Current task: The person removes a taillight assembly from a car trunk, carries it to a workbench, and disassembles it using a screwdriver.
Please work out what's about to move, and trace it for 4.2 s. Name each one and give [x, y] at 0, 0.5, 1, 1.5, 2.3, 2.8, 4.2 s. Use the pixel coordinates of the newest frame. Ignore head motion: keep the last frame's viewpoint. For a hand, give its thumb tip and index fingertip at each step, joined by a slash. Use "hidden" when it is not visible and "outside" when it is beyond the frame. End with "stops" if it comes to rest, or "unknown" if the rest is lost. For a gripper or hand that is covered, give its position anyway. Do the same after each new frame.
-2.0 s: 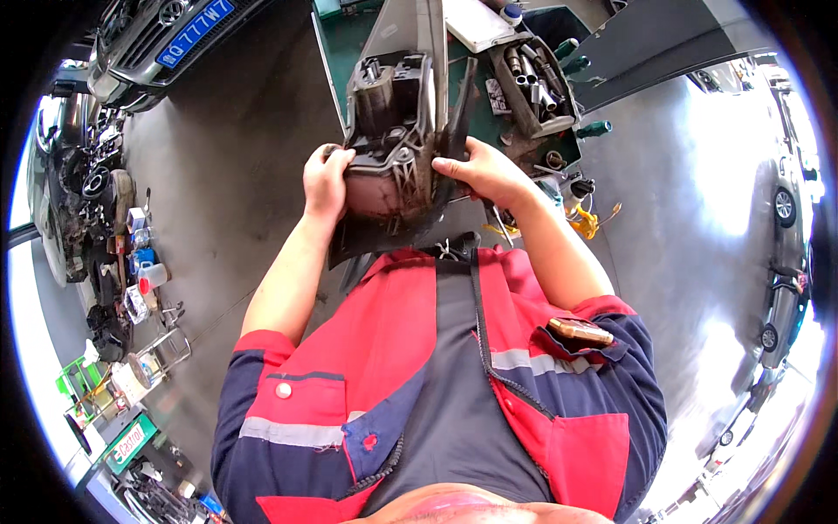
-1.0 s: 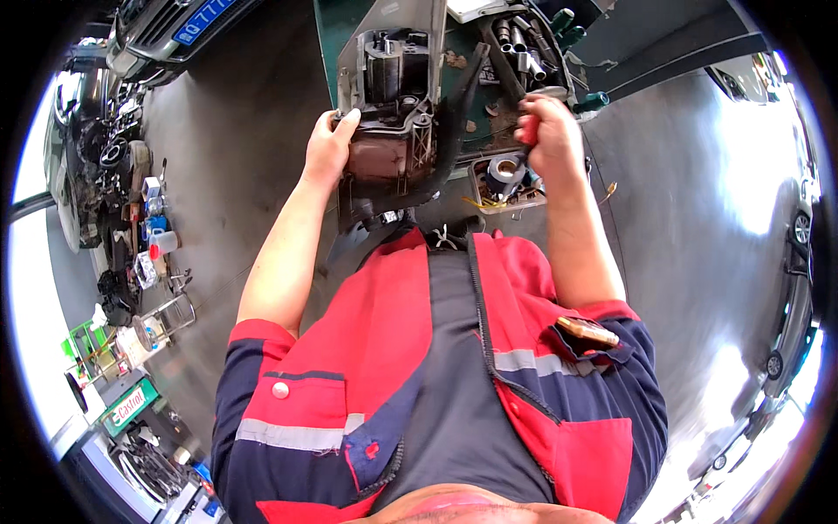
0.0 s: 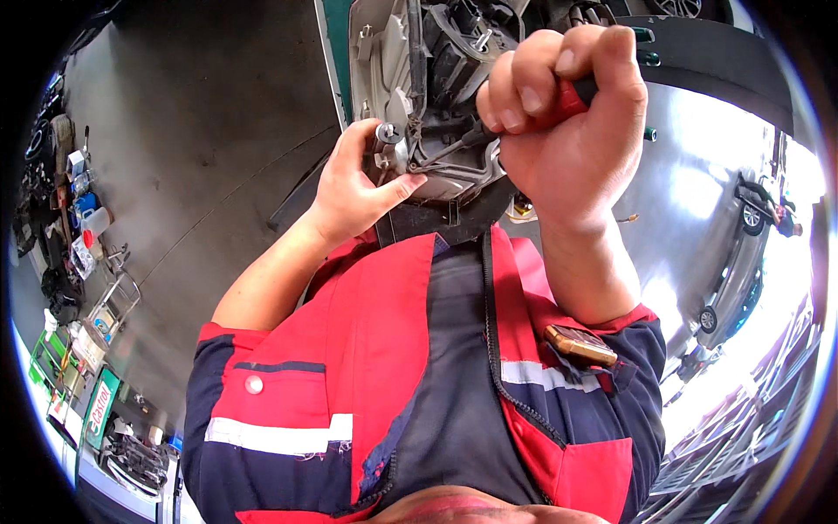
car taillight assembly: [429, 100] [428, 100] [417, 101] [412, 103] [446, 120] [434, 115] [454, 121]
red and black screwdriver: [504, 124] [489, 117] [461, 96] [432, 126] [437, 87] [459, 104] [473, 112]
left hand: [414, 182]/[383, 124] [418, 181]/[385, 125] [415, 181]/[385, 127] [413, 184]/[386, 130] [407, 165]/[413, 151] [394, 161]/[406, 149] [399, 168]/[405, 150]
right hand: [636, 38]/[566, 72] [611, 23]/[549, 58] [493, 9]/[473, 2] outside [407, 64]/[424, 45] [478, 104]/[476, 66] [520, 130]/[503, 76]

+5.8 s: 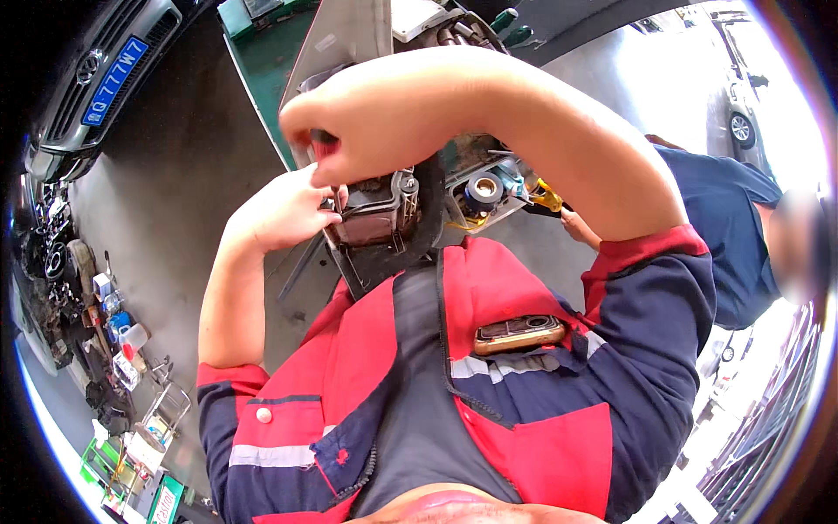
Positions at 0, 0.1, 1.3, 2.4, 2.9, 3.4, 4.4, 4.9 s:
car taillight assembly: [376, 194] [373, 193] [357, 142] stops
red and black screwdriver: [325, 148] [319, 140] [443, 115] [435, 120] [435, 114] [437, 106] [420, 118] [410, 121]
right hand: [317, 177]/[326, 155] [321, 170]/[331, 150] [444, 100]/[455, 92] [428, 123]/[442, 111] [430, 116]/[444, 106] [428, 107]/[442, 93] [397, 98]/[439, 94] [404, 116]/[403, 98]

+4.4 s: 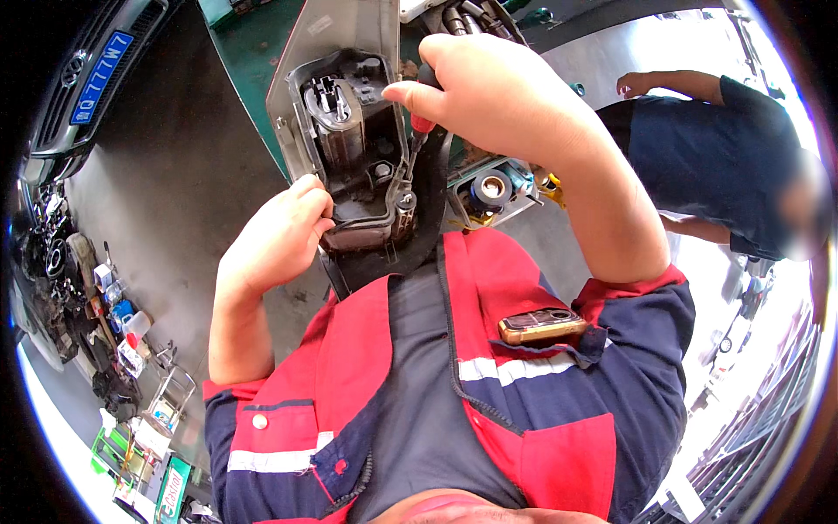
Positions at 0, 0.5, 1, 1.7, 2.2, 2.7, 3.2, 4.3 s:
car taillight assembly: [351, 138] [348, 139] [364, 123] [342, 149] [337, 131] [374, 132] [379, 182] [388, 140]
red and black screwdriver: [422, 121] [410, 127] [422, 107] [431, 104] [356, 86] [404, 99] [396, 166] [410, 236]
left hand: [325, 224]/[323, 216] [322, 221]/[320, 213] [324, 215]/[321, 206] [206, 319]/[206, 317] outside [333, 408]/[335, 406] [330, 304]/[335, 298] [345, 199]/[349, 209]
right hand: [394, 97]/[445, 90] [402, 122]/[401, 98] [413, 108]/[416, 85] [406, 88]/[406, 77] [347, 81]/[343, 75] [400, 76]/[390, 59] [398, 148]/[402, 135] [427, 263]/[431, 230]

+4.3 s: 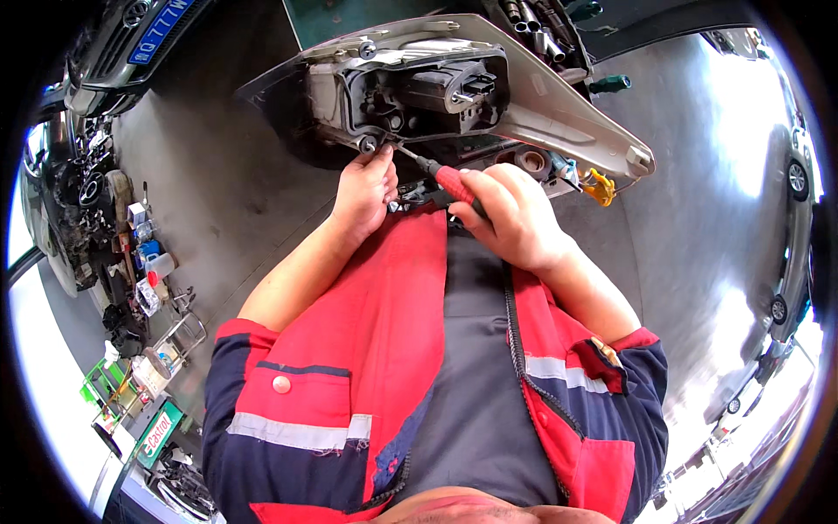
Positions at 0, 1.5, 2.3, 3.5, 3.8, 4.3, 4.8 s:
red and black screwdriver: [445, 177] [452, 178] [454, 161] stops
left hand: [389, 147]/[391, 158] [387, 147]/[397, 149] [385, 144]/[388, 153] [382, 135]/[396, 145] stops
right hand: [458, 208]/[466, 172] [464, 214]/[472, 176] [472, 186]/[473, 158] [469, 189]/[474, 160] stops

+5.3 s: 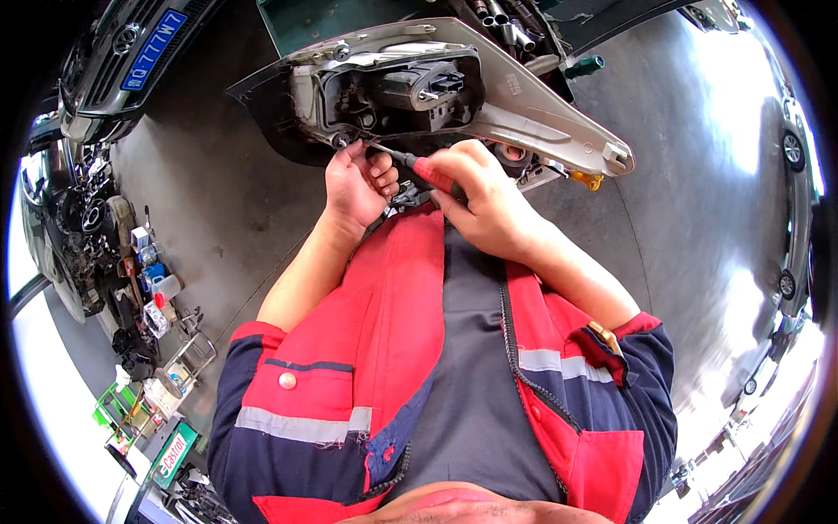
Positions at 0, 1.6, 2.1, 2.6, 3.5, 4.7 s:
red and black screwdriver: [422, 166] [437, 188] [543, 88] [533, 80] [538, 81] [533, 76]
left hand: [358, 140]/[370, 149] [364, 159]/[374, 159] [366, 89]/[391, 101] [431, 21]/[432, 25] [453, 62]/[461, 47] [452, 61]/[461, 47]
right hand: [437, 189]/[436, 161] [470, 217]/[452, 202] [560, 100]/[560, 91] [550, 88]/[547, 83] [553, 101]/[548, 88] [547, 101]/[540, 97]

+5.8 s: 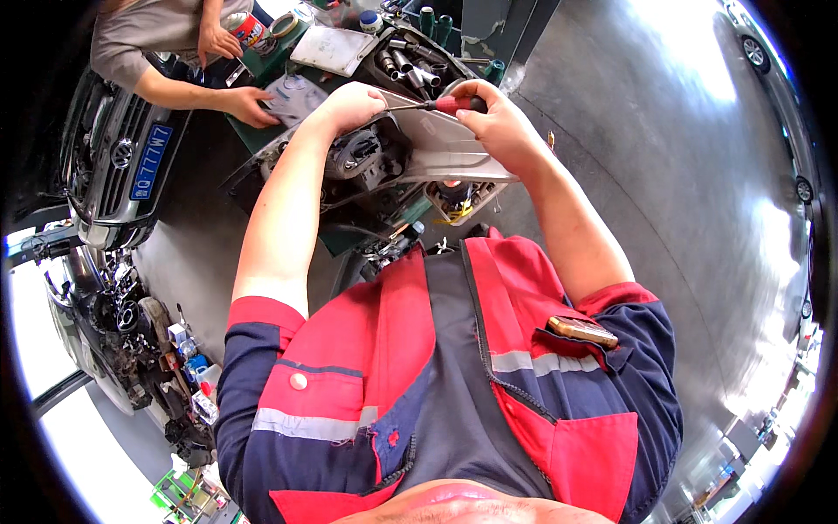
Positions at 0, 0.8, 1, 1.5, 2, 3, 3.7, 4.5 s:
car taillight assembly: [380, 155] [373, 154] [375, 151] [375, 153] [375, 154] [366, 158] [357, 154] [360, 153]
red and black screwdriver: [441, 105] [439, 107] [443, 111] [439, 110] [441, 109] [439, 113] [501, 64] [513, 93]
left hand: [382, 108]/[382, 109] [379, 110]/[389, 113] [378, 110]/[391, 113] [380, 114]/[391, 114] [378, 114]/[390, 116] [363, 105]/[374, 107] [351, 100]/[358, 103] [359, 102]/[357, 103]
right hand: [458, 94]/[452, 95] [454, 96]/[448, 100] [455, 111]/[452, 113] [453, 120]/[454, 115] [456, 100]/[455, 101] [448, 127]/[449, 110] [504, 81]/[512, 63] [522, 111]/[526, 97]

